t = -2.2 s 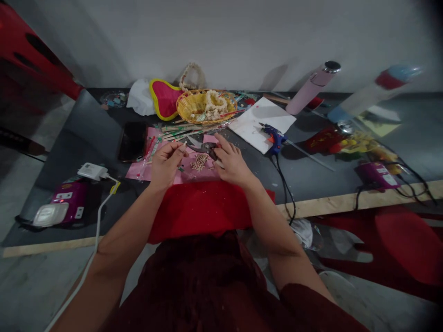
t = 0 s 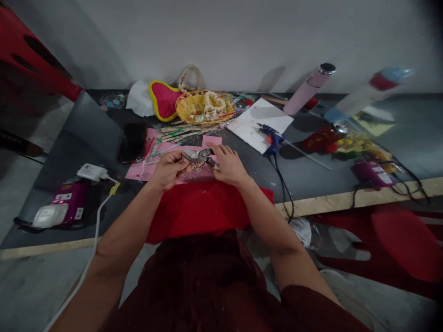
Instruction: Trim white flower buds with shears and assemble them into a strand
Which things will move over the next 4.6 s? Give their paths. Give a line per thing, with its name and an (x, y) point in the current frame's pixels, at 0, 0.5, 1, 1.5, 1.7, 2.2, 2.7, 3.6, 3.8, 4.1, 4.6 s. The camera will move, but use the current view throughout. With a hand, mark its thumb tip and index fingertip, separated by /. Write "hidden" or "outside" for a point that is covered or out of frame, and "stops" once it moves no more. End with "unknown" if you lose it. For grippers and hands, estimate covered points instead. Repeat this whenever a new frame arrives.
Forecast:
small white flower bud piece: (189, 161) (188, 159) (188, 153) stops
left hand: (194, 161)/(190, 162) (192, 157)/(189, 160) stops

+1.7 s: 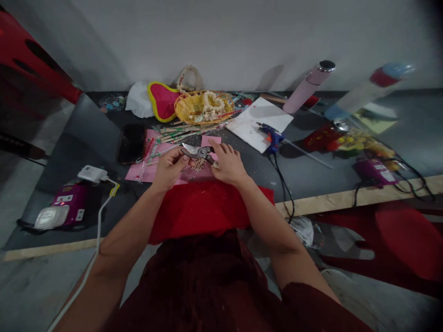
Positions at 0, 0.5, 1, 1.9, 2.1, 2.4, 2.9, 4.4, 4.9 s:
right hand: (212, 165)/(209, 140) (213, 166)/(208, 142) (211, 164)/(206, 147) (213, 165)/(207, 145) (211, 164)/(205, 147) (211, 165)/(206, 146) (214, 165)/(209, 141) (210, 165)/(206, 149) (208, 166)/(208, 157)

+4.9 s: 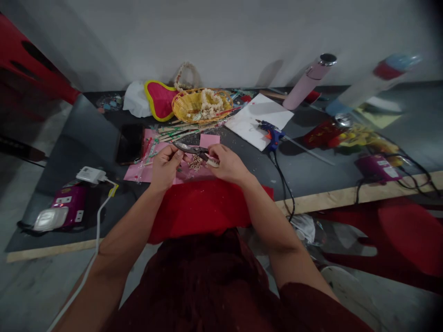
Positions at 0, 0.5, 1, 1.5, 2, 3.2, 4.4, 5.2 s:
right hand: (207, 165)/(207, 156) (210, 167)/(205, 154) (206, 167)/(203, 154) (204, 164)/(206, 140) (207, 165)/(204, 146) (209, 164)/(203, 147) (209, 163)/(204, 147) (208, 164)/(205, 144)

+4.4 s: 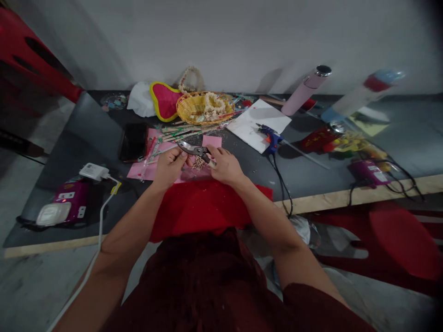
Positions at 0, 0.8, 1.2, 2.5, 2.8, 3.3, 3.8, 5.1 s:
pruning shears: (200, 151) (201, 151) (201, 151) (201, 151) (201, 152) (201, 151) (202, 153) (223, 145)
small white flower bud piece: (182, 151) (183, 151) (183, 150) (182, 152) (183, 152) (182, 150) (185, 155) (194, 154)
left hand: (187, 151)/(190, 160) (188, 151)/(191, 158) (188, 152)/(191, 157) (188, 151)/(190, 157) (188, 152)/(191, 161) (187, 151)/(188, 161) (192, 156)/(192, 162) (196, 157)/(195, 157)
right hand: (211, 163)/(207, 147) (211, 164)/(208, 145) (212, 164)/(208, 147) (210, 164)/(207, 145) (213, 164)/(208, 144) (211, 163)/(207, 148) (213, 164)/(207, 145) (222, 148)/(224, 144)

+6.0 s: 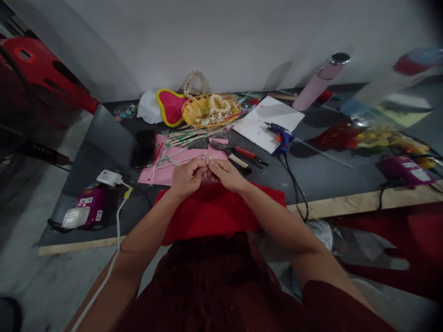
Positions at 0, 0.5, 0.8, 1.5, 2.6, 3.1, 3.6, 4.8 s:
small white flower bud piece: (206, 162) (193, 157) (195, 157) (196, 158) (195, 156) (206, 159) (208, 162) (199, 161)
left hand: (203, 169)/(205, 170) (194, 157)/(195, 159) (198, 159)/(199, 157) (198, 159)/(200, 156) (198, 160)/(197, 155) (202, 163)/(204, 161) (205, 166)/(207, 165) (201, 163)/(202, 160)
right hand: (209, 162)/(210, 175) (217, 155)/(217, 166) (214, 166)/(209, 165) (225, 159)/(218, 157) (224, 158)/(217, 157) (213, 161)/(208, 157) (212, 166)/(209, 166) (232, 149)/(227, 147)

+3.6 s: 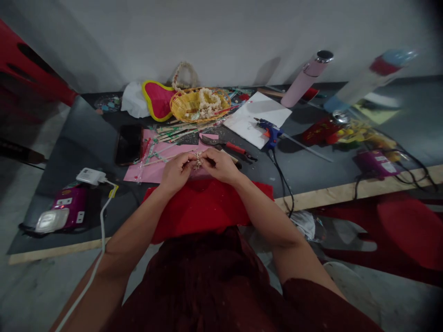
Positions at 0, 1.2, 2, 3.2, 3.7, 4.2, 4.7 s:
blue hot glue gun: (271, 132) (271, 132) (271, 132) (279, 142) (243, 157) (245, 147) (231, 156)
small white flower bud piece: (198, 158) (188, 157) hidden hidden hidden hidden (189, 152)
left hand: (194, 162)/(197, 161) (190, 159)/(191, 156) (183, 154)/(184, 151) (182, 160)/(186, 155) (199, 163)/(204, 162) (204, 164)/(202, 162) (190, 153)/(189, 151)
right hand: (202, 162)/(199, 162) (222, 144)/(217, 142) (238, 137)/(234, 132) (289, 140)/(279, 148) (243, 154)/(241, 153) (242, 151)/(241, 145) (232, 157)/(229, 153)

